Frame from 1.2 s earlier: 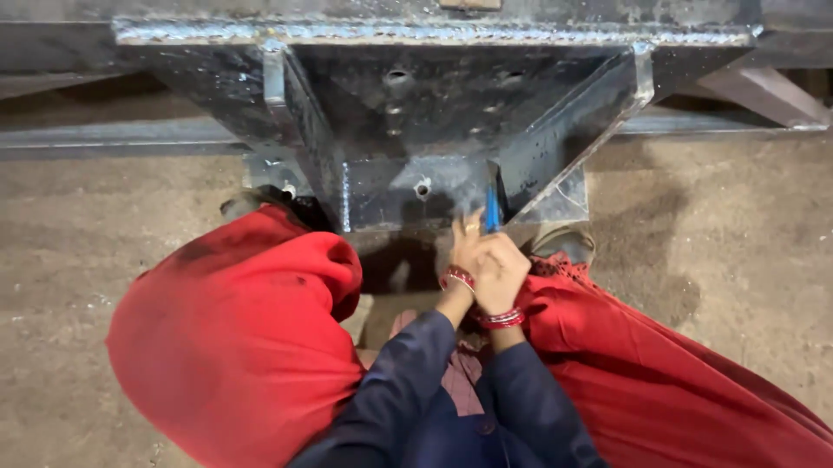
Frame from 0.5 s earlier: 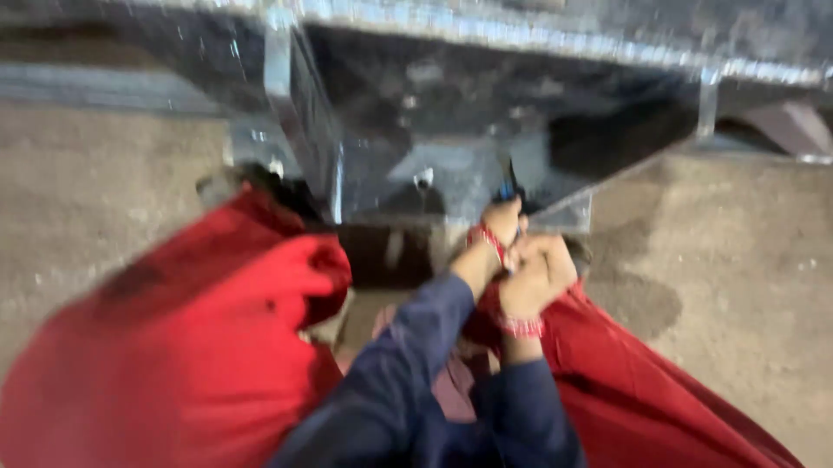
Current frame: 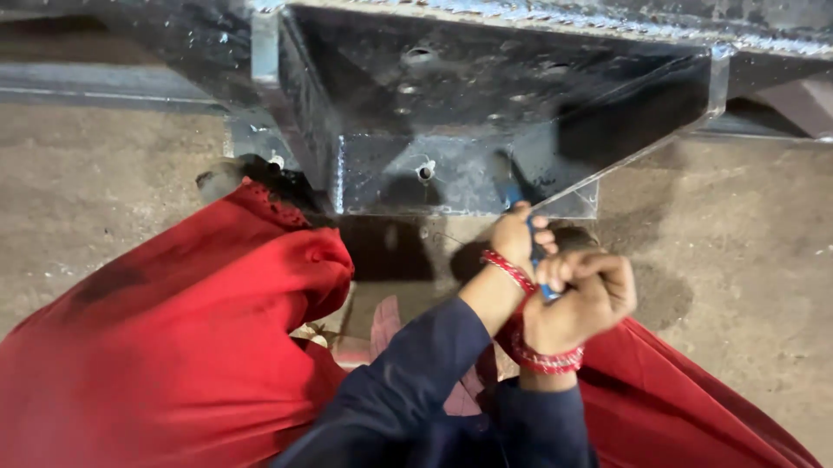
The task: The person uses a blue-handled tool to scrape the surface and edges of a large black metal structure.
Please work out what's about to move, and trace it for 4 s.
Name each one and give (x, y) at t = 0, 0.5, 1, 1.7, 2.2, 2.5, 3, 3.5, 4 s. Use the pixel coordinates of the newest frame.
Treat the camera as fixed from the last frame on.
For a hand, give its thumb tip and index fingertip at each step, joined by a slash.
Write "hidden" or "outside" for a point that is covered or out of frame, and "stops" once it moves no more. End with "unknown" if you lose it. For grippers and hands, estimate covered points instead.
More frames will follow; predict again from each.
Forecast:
blue-handled scraper: (527, 234) (519, 231) (509, 221) (527, 211) (519, 233) (524, 216) (511, 226) (515, 218) (502, 238)
left hand: (523, 205)/(525, 207) (516, 202)/(516, 218) (507, 205)/(509, 218) (509, 193)/(509, 204) (504, 217)/(508, 228) (511, 195)/(513, 209) (497, 219)/(510, 226) (500, 211)/(507, 222) (482, 215)/(494, 224)
right hand: (576, 261)/(582, 274) (551, 267)/(541, 266) (528, 228)/(515, 231) (539, 223)/(530, 220) (547, 285)/(537, 276) (553, 248)/(548, 241) (533, 264)/(524, 264) (550, 245)/(531, 260) (565, 266)/(546, 271)

